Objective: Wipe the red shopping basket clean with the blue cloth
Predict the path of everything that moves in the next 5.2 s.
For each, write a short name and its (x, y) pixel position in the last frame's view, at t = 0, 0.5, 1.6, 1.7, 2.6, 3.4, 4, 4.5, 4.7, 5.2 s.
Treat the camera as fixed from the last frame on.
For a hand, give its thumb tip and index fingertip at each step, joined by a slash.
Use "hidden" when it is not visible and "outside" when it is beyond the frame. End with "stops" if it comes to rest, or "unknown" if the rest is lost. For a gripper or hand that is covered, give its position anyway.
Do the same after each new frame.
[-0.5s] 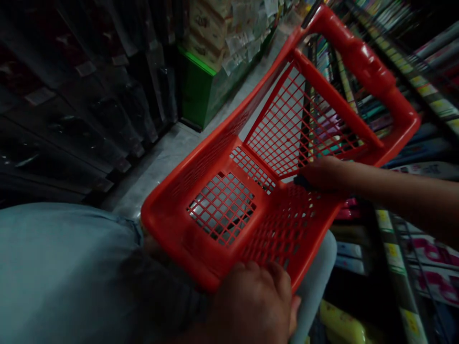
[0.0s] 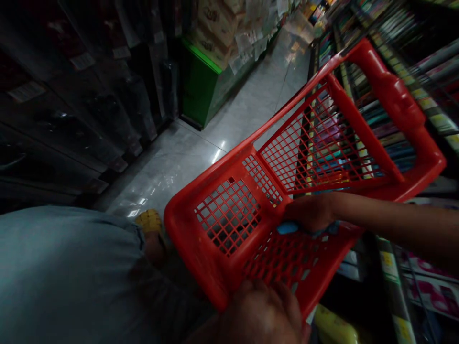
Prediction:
red shopping basket cart: hidden hidden (319, 164) (309, 148) (329, 154) (314, 143) (321, 143) (318, 140) (318, 142) (328, 148)
blue cloth: (336, 189) (375, 186) (279, 216) (286, 215) (290, 185) (276, 190) (337, 154) (342, 162) (343, 164) (385, 177)

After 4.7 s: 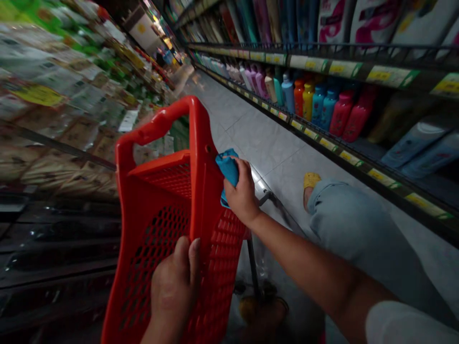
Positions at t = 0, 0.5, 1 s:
red shopping basket cart: (179, 220) (166, 244) (173, 259)
blue cloth: (227, 170) (225, 173) (235, 110)
left hand: (192, 245)/(190, 259) (185, 272)/(188, 276) (170, 310)/(176, 313)
right hand: (229, 176)/(227, 159) (229, 189)/(222, 165) (226, 118)/(219, 119)

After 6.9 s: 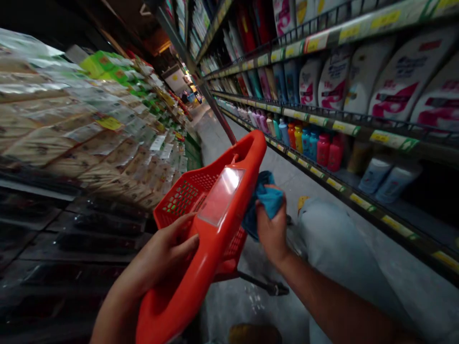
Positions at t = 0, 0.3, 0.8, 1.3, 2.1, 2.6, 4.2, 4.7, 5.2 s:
red shopping basket cart: (208, 215) (175, 234) (169, 285) (161, 305) (130, 281) (141, 264) hidden hidden (183, 230)
blue cloth: (264, 201) (221, 235) (242, 177) (245, 187) (222, 253) (205, 266) (194, 277) (236, 246) (240, 251)
left hand: (200, 228)/(196, 218) (162, 293)/(179, 262) outside outside (174, 282)/(189, 283) (144, 307)/(157, 327) unknown
right hand: (260, 207)/(263, 194) (243, 236)/(206, 225) (252, 177)/(236, 178) (249, 184)/(238, 193) (221, 254)/(210, 245) (210, 266)/(199, 242) (201, 270)/(191, 256) (238, 247)/(238, 234) (237, 253)/(234, 238)

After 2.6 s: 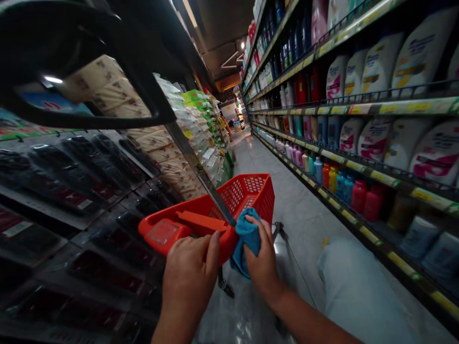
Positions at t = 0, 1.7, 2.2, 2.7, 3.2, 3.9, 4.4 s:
red shopping basket cart: (219, 215) hidden hidden (227, 215) (230, 213) (225, 217) (222, 218)
blue cloth: (246, 239) (226, 254) (257, 252) (259, 258) (261, 248) (273, 222) (286, 235)
right hand: (248, 242)/(247, 221) (231, 253)/(228, 237) (259, 253)/(261, 242) (256, 259)/(256, 244) (261, 250)/(263, 238) (272, 228)/(274, 217) (286, 231)/(290, 222)

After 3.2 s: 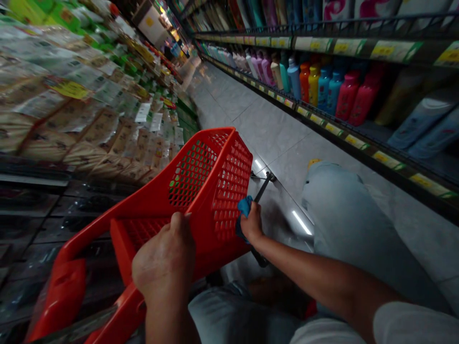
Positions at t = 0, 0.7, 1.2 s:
red shopping basket cart: (179, 205) (174, 215) (169, 218)
blue cloth: (244, 211) (247, 181) (266, 188)
left hand: (183, 219)/(179, 233) (179, 244)/(177, 253) (169, 251)/(167, 263)
right hand: (244, 213)/(242, 200) (248, 188)/(246, 176) (265, 184)/(267, 171)

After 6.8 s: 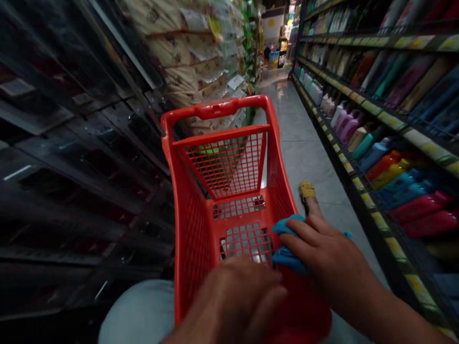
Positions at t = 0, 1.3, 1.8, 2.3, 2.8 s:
red shopping basket cart: (237, 210) (195, 231) (202, 246) (213, 238) (207, 220)
blue cloth: (288, 243) (293, 287) (263, 280) (238, 275) (235, 243)
left hand: (258, 273)/(267, 258) (160, 294)/(184, 294) (151, 331)/(184, 327) (168, 329)/(189, 332) (170, 313)/(188, 306)
right hand: (296, 247)/(278, 245) (250, 308)/(251, 310) unknown

